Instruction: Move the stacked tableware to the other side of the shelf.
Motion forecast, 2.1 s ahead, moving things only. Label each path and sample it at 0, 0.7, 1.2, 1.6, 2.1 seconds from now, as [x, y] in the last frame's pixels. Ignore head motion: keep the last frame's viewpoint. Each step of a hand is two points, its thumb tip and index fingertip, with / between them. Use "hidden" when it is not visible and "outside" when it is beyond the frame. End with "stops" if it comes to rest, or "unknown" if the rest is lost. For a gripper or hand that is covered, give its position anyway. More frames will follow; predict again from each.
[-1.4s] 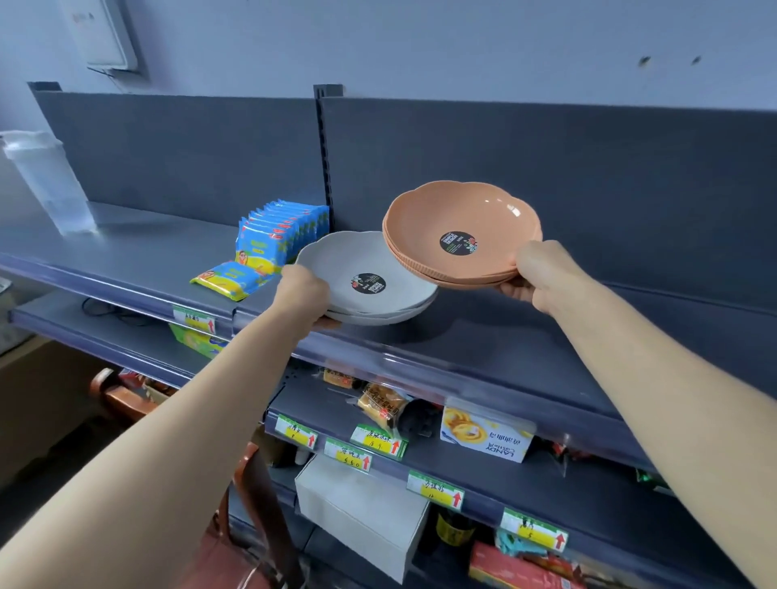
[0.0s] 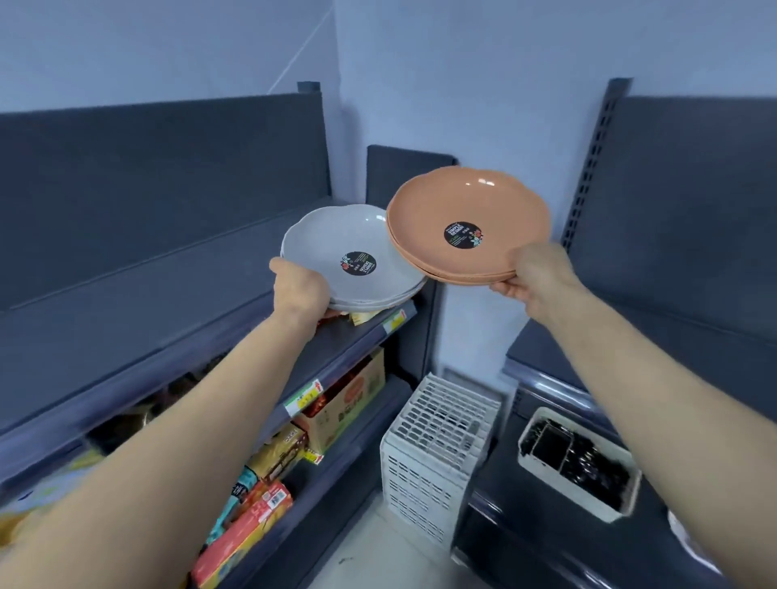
stack of gray scalloped plates: [351, 257] [591, 295] [647, 294] [640, 302] [618, 298]
stack of orange scalloped plates: [467, 226] outside outside outside [773, 353]
left hand: [305, 274]/[294, 264] [534, 298]/[527, 285] [612, 297]/[588, 288] [598, 302]/[581, 294] [586, 296]/[571, 291]
right hand: [512, 261]/[503, 251] outside outside outside outside

